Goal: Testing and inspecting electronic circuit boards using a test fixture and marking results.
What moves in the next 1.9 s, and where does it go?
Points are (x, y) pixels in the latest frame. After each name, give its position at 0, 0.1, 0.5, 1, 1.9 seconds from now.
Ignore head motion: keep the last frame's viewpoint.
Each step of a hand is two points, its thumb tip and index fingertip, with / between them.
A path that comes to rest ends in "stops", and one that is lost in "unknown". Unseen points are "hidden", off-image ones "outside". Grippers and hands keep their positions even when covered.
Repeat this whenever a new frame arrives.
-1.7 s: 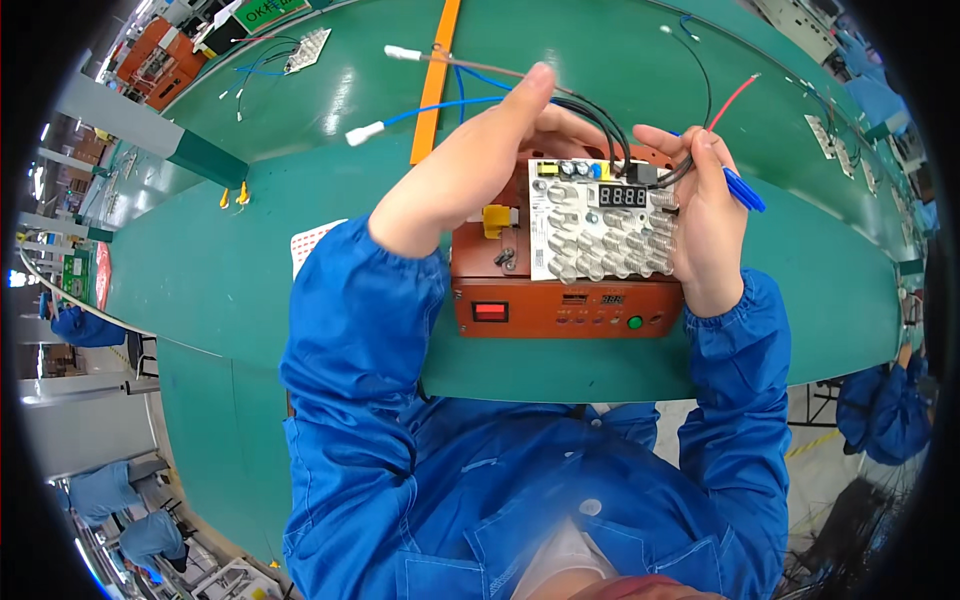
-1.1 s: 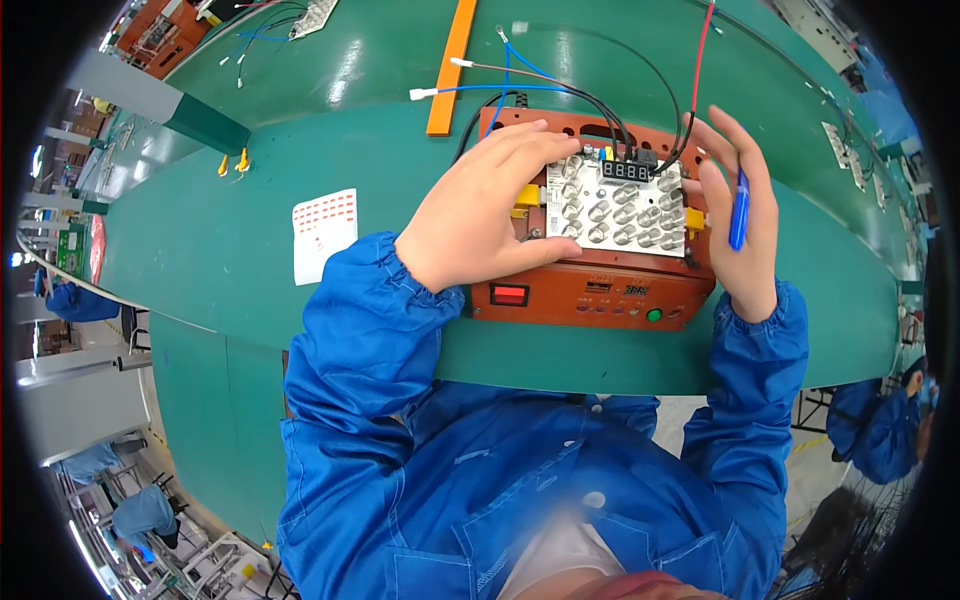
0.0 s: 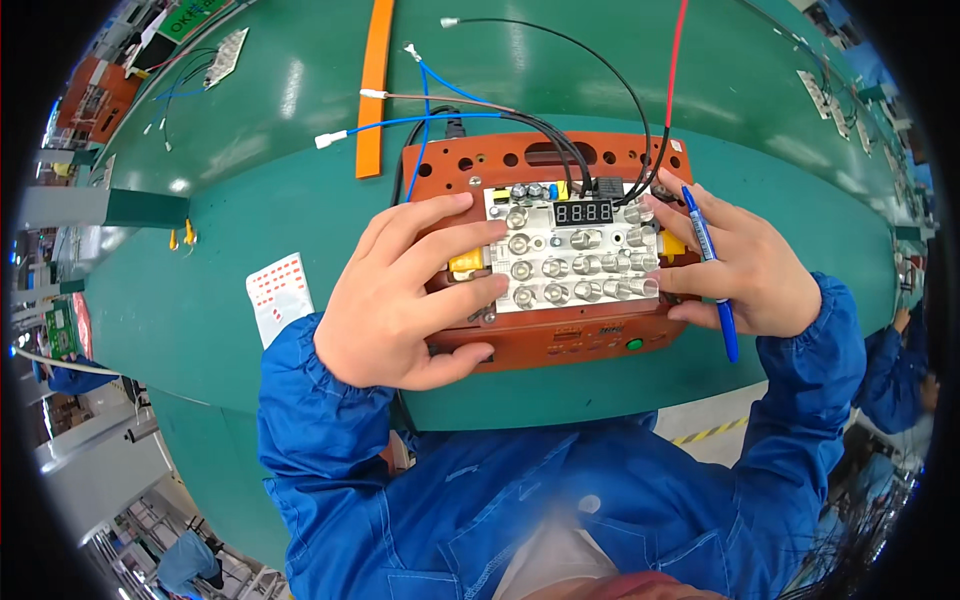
blue marker pen: (711, 271) (711, 273) (707, 266) (760, 219) (728, 278)
left hand: (473, 345)/(492, 288) (474, 347)/(489, 289) (479, 335)/(497, 281) (499, 312)/(484, 207) (538, 311)/(516, 212)
right hand: (681, 317)/(666, 276) (685, 314)/(663, 276) (685, 317)/(673, 271) (751, 186)/(726, 172) (663, 313)/(697, 206)

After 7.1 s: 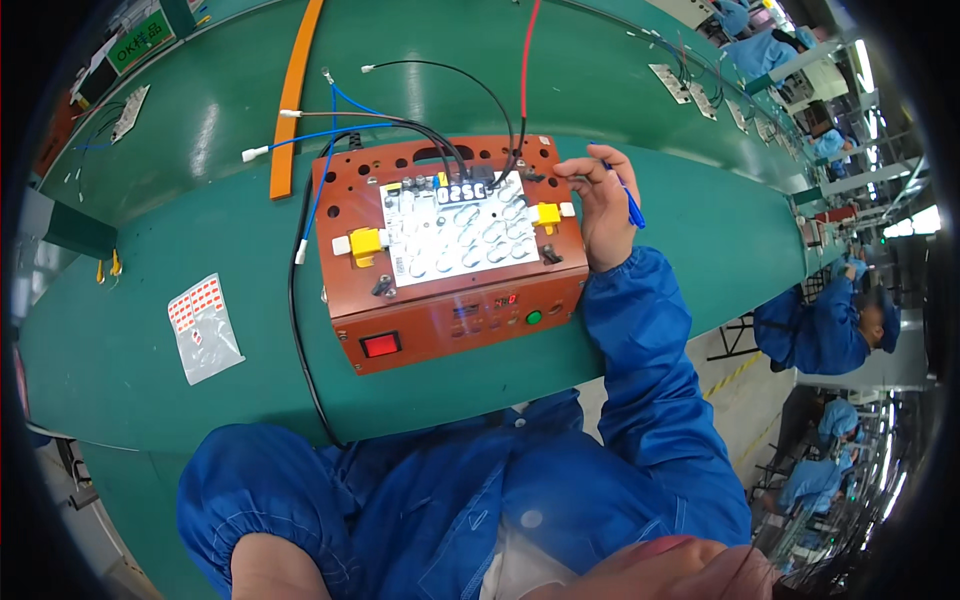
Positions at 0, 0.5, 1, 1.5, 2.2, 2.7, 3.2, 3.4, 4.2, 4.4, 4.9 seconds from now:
blue marker pen: (627, 199) (635, 204) (636, 196) (633, 188) (616, 188) (610, 191) (607, 189) (608, 190) (606, 190) (607, 191) (660, 255)
right hand: (610, 169)/(588, 147) (609, 163)/(589, 144) (609, 159)/(591, 140) (607, 157)/(591, 142) (584, 159)/(575, 163) (579, 163)/(581, 186) (575, 164)/(579, 186) (577, 163)/(579, 185) (576, 164)/(579, 188) (577, 164)/(579, 188) (692, 239)/(617, 202)

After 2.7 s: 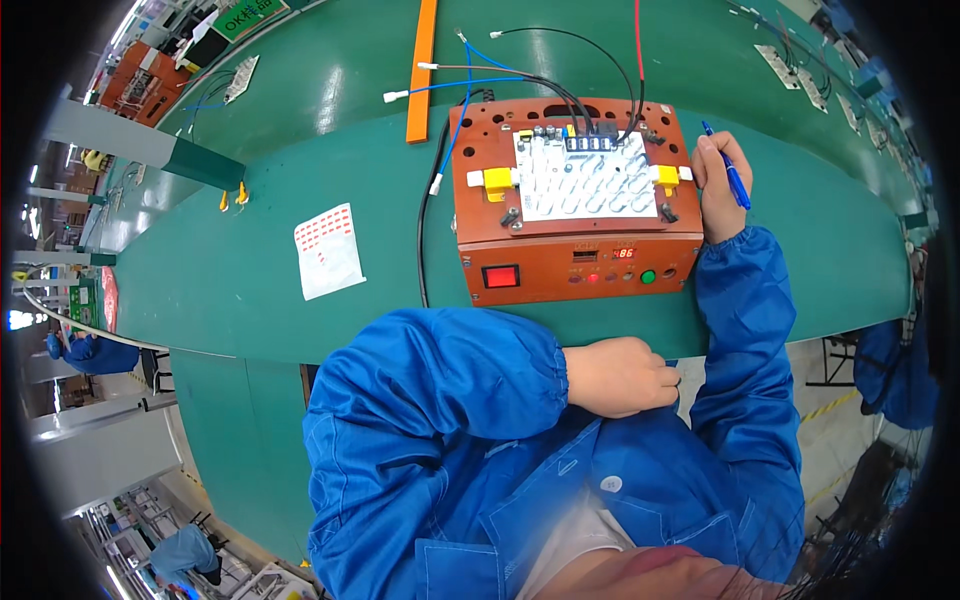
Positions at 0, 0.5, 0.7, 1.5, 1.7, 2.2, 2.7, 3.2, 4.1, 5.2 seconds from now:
blue marker pen: (729, 168) (726, 166) (728, 167) (725, 166) (726, 167) (771, 234) (627, 311) (666, 307) (711, 211) (681, 213)
left hand: (647, 403)/(651, 394) (645, 400)/(652, 391) (648, 399)/(651, 390) (649, 403)/(650, 392) (650, 408)/(652, 394) (604, 297)/(583, 275) (508, 234)/(501, 190) (529, 248)/(520, 192) (553, 266)/(549, 180) (560, 266)/(543, 160)
right hand: (701, 137)/(703, 159) (697, 137)/(701, 160) (699, 137)/(701, 158) (698, 137)/(700, 162) (699, 138)/(701, 161) (801, 222)/(733, 175) (648, 293)/(558, 258) (704, 287)/(610, 254) (681, 224)/(678, 190) (618, 254)/(636, 186)

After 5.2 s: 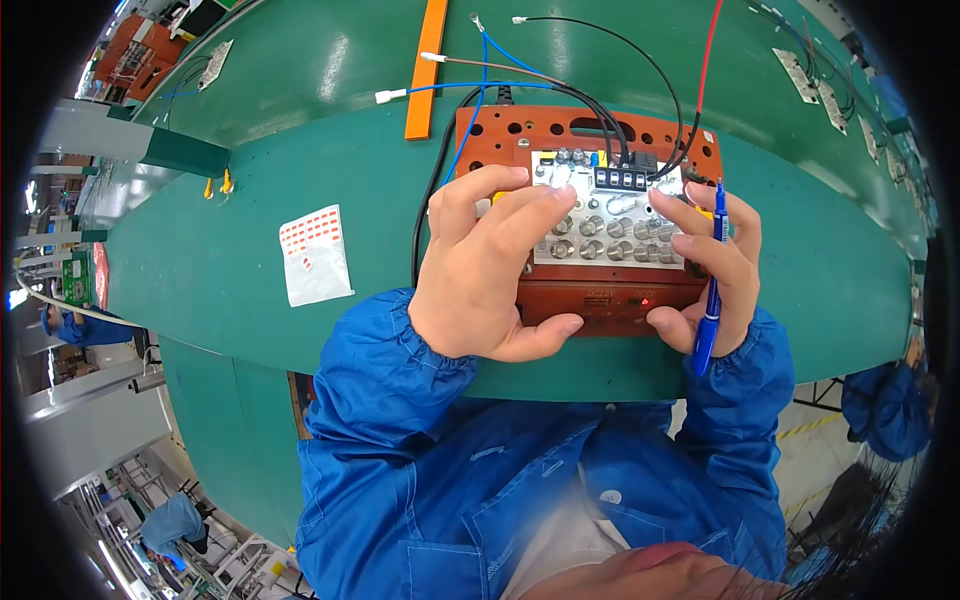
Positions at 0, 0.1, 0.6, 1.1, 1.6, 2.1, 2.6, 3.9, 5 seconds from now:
blue marker pen: (713, 279) (705, 276) (736, 271) (735, 267) (706, 311) (695, 302) (717, 300) (794, 224) (771, 204)
left hand: (569, 310)/(566, 198) (569, 312)/(564, 199) (568, 308)/(560, 194) (577, 302)/(557, 173) (559, 291)/(536, 172) (550, 284)/(522, 179) (576, 280)/(563, 181) (527, 297)/(523, 207) (514, 324)/(521, 233)
right hand: (634, 309)/(668, 239) (627, 304)/(659, 232) (670, 282)/(707, 213) (668, 273)/(710, 203) (647, 322)/(723, 239) (635, 316)/(711, 238) (660, 307)/(722, 240) (774, 167)/(755, 146) (761, 162)/(732, 148)

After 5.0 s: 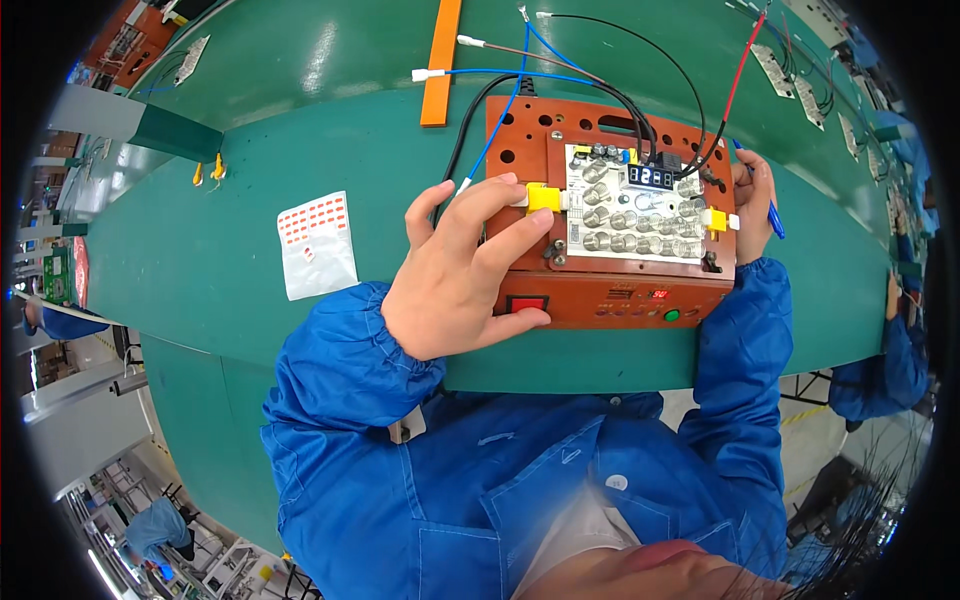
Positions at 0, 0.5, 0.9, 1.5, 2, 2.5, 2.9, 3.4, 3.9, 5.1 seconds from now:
white circuit board with display and wires: (634, 202) (634, 202) (634, 202) (634, 202) (634, 202) (635, 190) (331, 16) (289, 45) stops
white circuit board with display and wires: (773, 70) (773, 70) (773, 70) (773, 70) (773, 70) (773, 70) (773, 70) (742, 55) (782, 63) (666, 214)
blue marker pen: (768, 206) (821, 229) (669, 158) (667, 180) (779, 203) (790, 178) (778, 108) (765, 58) (838, 109) (784, 163)
right hand: (760, 166)/(733, 152) (855, 225)/(789, 186) (588, 150)/(645, 173) (591, 164)/(643, 186) (799, 161)/(794, 201) (790, 142)/(774, 129) (772, 88)/(779, 89) (759, 50)/(769, 59) (824, 75)/(807, 71) (747, 95)/(718, 100)

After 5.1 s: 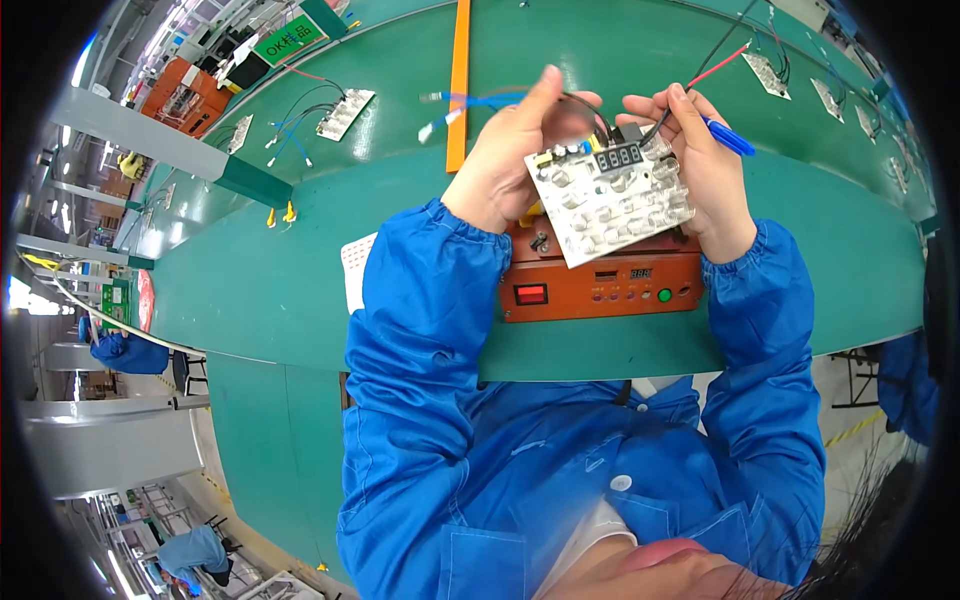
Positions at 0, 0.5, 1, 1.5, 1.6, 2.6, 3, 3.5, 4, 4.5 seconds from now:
blue marker pen: (723, 133) (714, 127) (727, 188) (714, 228) (715, 231) (716, 224) (715, 218) (713, 215) (747, 197) (737, 216)
left hand: (547, 70)/(594, 102) (581, 217)/(560, 135) (571, 232)/(576, 152) (566, 240)/(562, 157) (566, 241)/(560, 158) (537, 267)/(554, 222) (536, 260)/(556, 220) (546, 277)/(552, 216) (558, 235)/(541, 147) (555, 252)/(542, 166)
right hand: (673, 89)/(653, 102) (672, 91)/(655, 103) (691, 156)/(677, 129) (678, 241)/(676, 211) (679, 248)/(674, 218) (705, 260)/(688, 226) (697, 248)/(684, 217) (692, 249)/(677, 212) (726, 176)/(704, 159) (717, 223)/(701, 180)

